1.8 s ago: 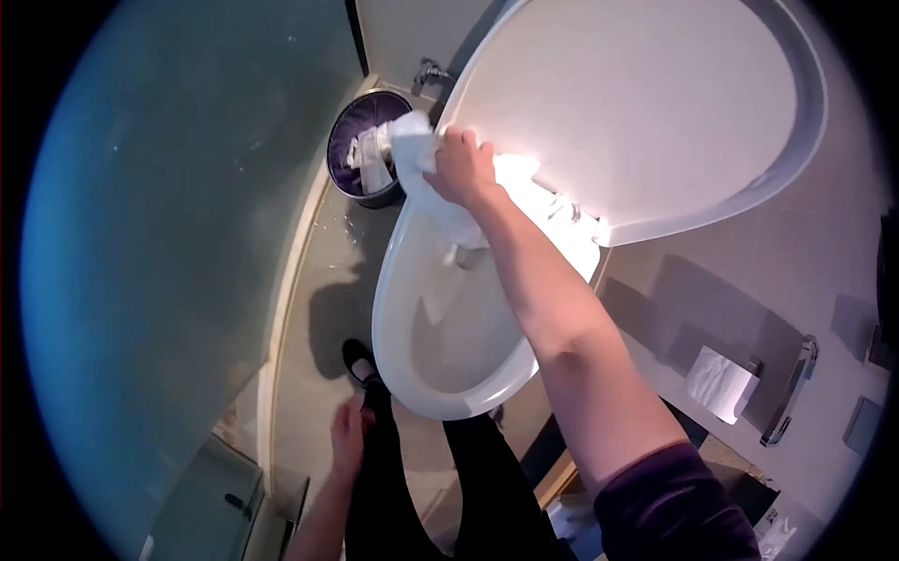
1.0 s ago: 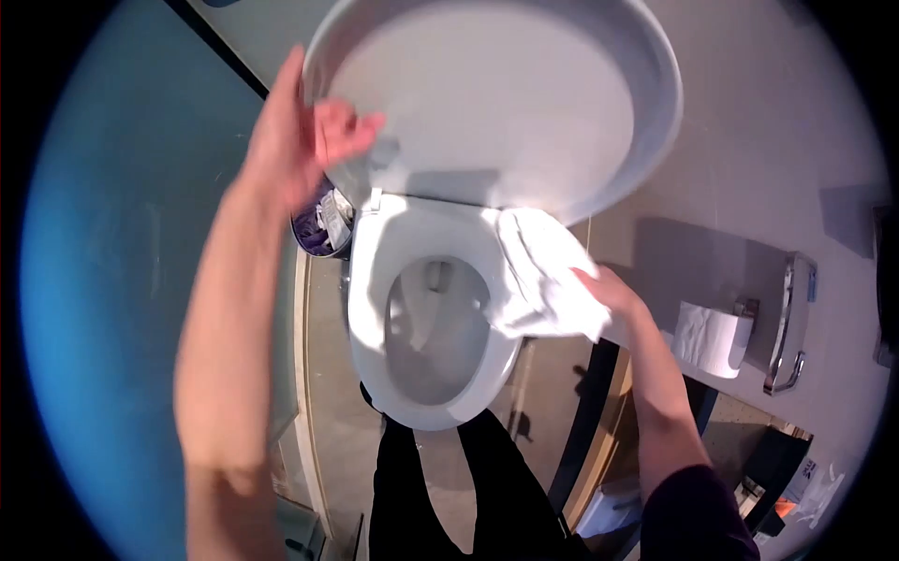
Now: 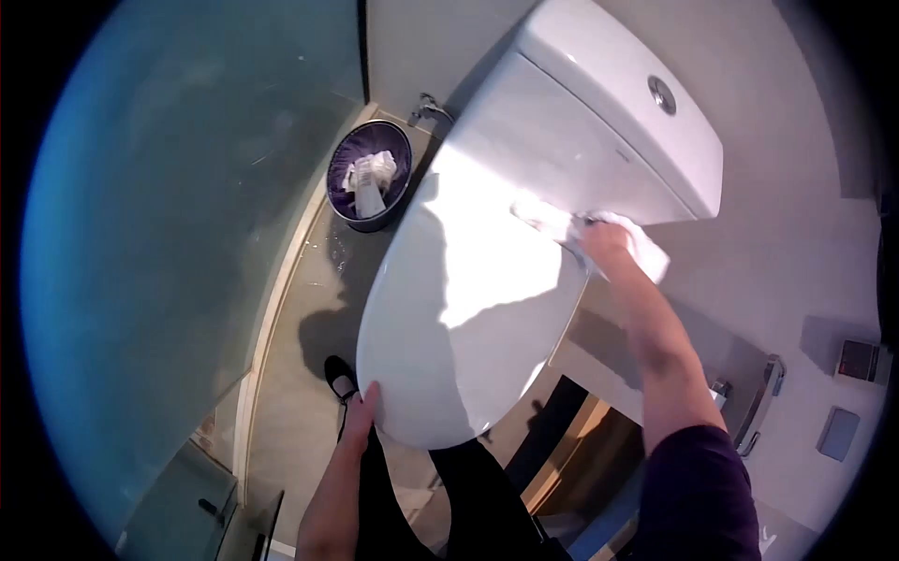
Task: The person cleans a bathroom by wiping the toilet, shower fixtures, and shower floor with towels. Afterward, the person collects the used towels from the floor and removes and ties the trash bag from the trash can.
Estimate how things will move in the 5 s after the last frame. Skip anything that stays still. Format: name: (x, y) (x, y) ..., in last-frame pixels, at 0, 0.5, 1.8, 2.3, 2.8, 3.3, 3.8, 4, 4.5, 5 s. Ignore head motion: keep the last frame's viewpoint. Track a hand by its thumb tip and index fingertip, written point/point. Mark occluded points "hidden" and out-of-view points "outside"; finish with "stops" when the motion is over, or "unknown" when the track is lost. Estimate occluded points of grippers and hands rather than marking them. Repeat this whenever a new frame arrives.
small white towel: (597, 236) (634, 154) outside outside outside outside outside outside outside outside
white toilet lid: (457, 320) (515, 332) (494, 373) stops
left hand: (369, 384)/(374, 387) (487, 476)/(447, 392) outside/(434, 541) outside outside outside outside outside outside outside
right hand: (579, 241)/(591, 239) (669, 118)/(672, 102) outside outside outside outside outside outside outside outside

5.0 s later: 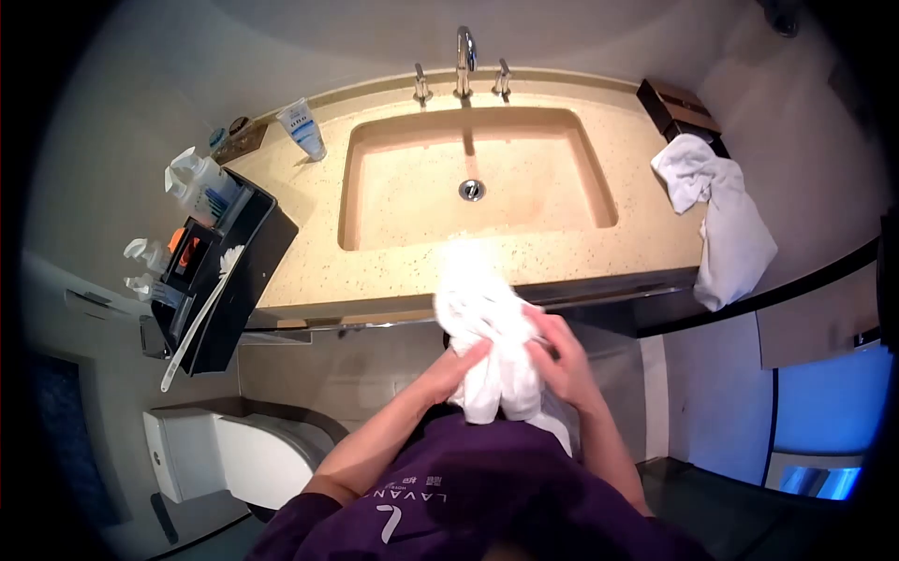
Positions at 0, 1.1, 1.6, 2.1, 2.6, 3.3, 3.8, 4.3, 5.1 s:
small white towel: (487, 334) (543, 77) (504, 83) (465, 70) (445, 107) (425, 107) (477, 100) (508, 88) (503, 87)
left hand: (486, 342)/(496, 332) (451, 106)/(456, 122) (436, 48)/(425, 48) (346, 52)/(342, 47) (367, 98)/(364, 100) (440, 96)/(440, 95) (475, 94)/(472, 88) (515, 79)/(516, 73) (510, 87)/(508, 80)
right hand: (532, 349)/(531, 313) (699, 40)/(683, 22) (682, 34)/(671, 20) (655, 114)/(630, 102) (559, 97)/(536, 97) (442, 108)/(437, 99) (471, 112)/(471, 109) (504, 80)/(504, 80) (512, 78)/(509, 79)

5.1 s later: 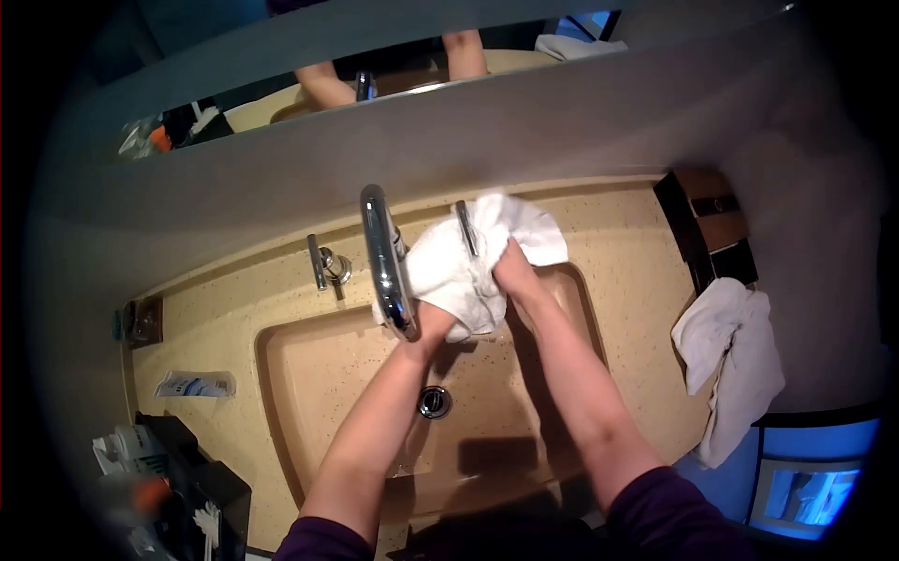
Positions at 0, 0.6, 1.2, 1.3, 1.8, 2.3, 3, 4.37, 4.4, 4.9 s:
small white towel: (466, 262) (426, 265) (421, 375) (438, 408) (404, 379) (419, 370) (449, 420) outside outside outside
large white bath towel: (730, 362) (730, 362) (730, 362) (730, 362) (730, 362) (730, 362) (730, 362) (735, 373) (739, 386) outside
left hand: (479, 273)/(474, 246) (406, 216)/(395, 220) (398, 370)/(394, 353) (345, 393)/(346, 374) (251, 440)/(268, 424) (370, 361)/(360, 340) (415, 493)/(432, 470) outside outside outside
right hand: (482, 242)/(475, 232) (465, 309)/(471, 283) (603, 321)/(577, 307) (619, 316)/(597, 306) (630, 366)/(629, 346) (464, 338)/(486, 308) (523, 413)/(525, 380) (743, 396)/(749, 381) (748, 413)/(753, 397) outside

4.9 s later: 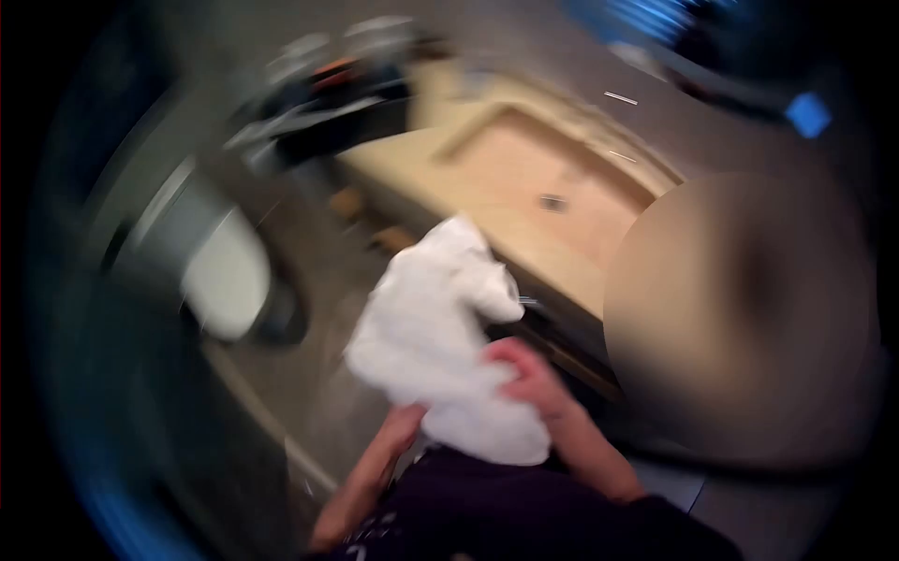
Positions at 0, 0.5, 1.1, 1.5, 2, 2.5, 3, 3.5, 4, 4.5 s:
small white towel: (396, 365) (311, 485) outside outside hidden hidden hidden (83, 419) (93, 375) (107, 335)
large white bath towel: (438, 337) (301, 446) outside outside (173, 556) (77, 458) (97, 434) (101, 444) (132, 463) (179, 388)
left hand: (434, 390)/(439, 377) (268, 469)/(281, 446) outside outside unknown
right hand: (500, 396)/(482, 361) (334, 435)/(305, 415) (254, 532)/(235, 535) (184, 555)/(183, 557) (143, 510)/(138, 508) unknown

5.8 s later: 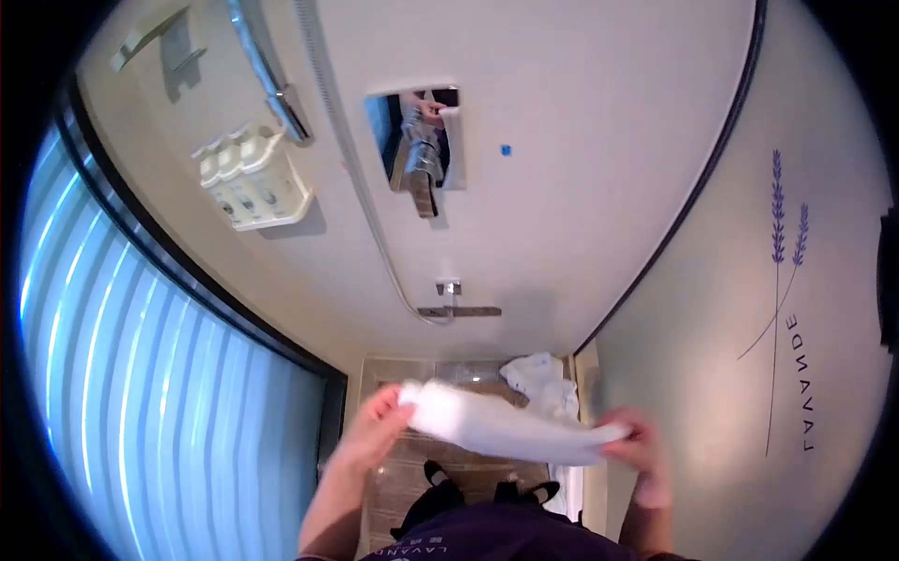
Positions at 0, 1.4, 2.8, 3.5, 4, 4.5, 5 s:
small white towel: (508, 425) (421, 190) (387, 181) (468, 161) (436, 313) (525, 535) (521, 468)
metal shower hose: (351, 189) (345, 123) (335, 151) (341, 189) (292, 220) (425, 321) (425, 321)
left hand: (413, 407)/(419, 395) (370, 209)/(367, 198) (316, 248)/(318, 249) (317, 249)/(321, 248) (341, 287)/(343, 282) (464, 383)/(466, 379) (526, 465)/(522, 469)
right hand: (591, 449)/(596, 425) (415, 201)/(425, 169) (388, 196)/(381, 164) (458, 162)/(462, 130) (437, 323)/(445, 306) (532, 545)/(535, 551) (505, 484)/(523, 488)

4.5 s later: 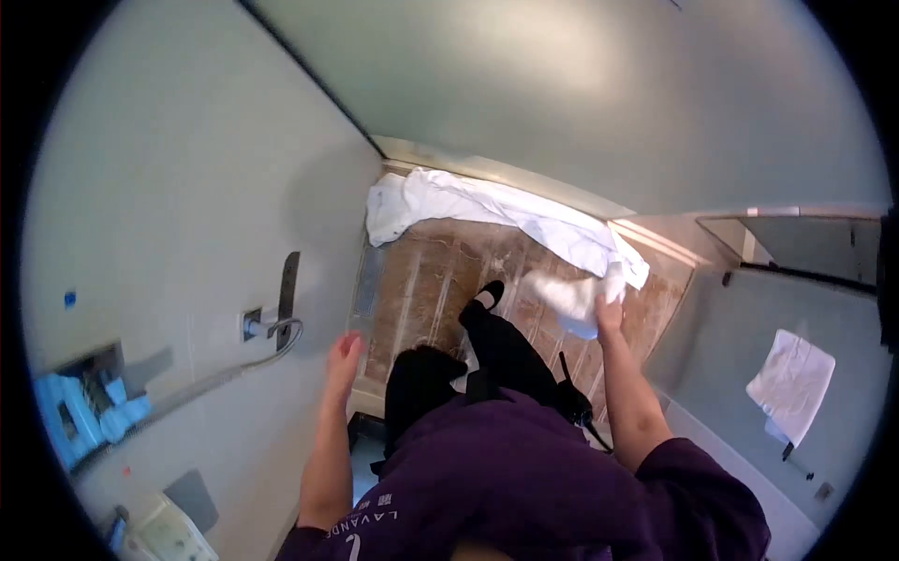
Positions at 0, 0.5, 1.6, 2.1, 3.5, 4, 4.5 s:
small white towel: (576, 299) (489, 287) (480, 300) (511, 312) (532, 330) (488, 323) (488, 318)
large white bath towel: (499, 210) (499, 210) (523, 277) (538, 274) (660, 273) (639, 265) (625, 264)
left hand: (359, 342)/(356, 334) (487, 278)/(491, 280) (475, 299)/(470, 294) (508, 319)/(503, 315) (524, 334)/(521, 328) (492, 342)/(481, 331) (483, 341)/(477, 327)
right hand: (591, 298)/(600, 294) (502, 320)/(516, 296) (547, 350)/(544, 342) (533, 269)/(530, 267) (679, 293)/(678, 293) (586, 282)/(593, 277) (672, 301)/(672, 298)

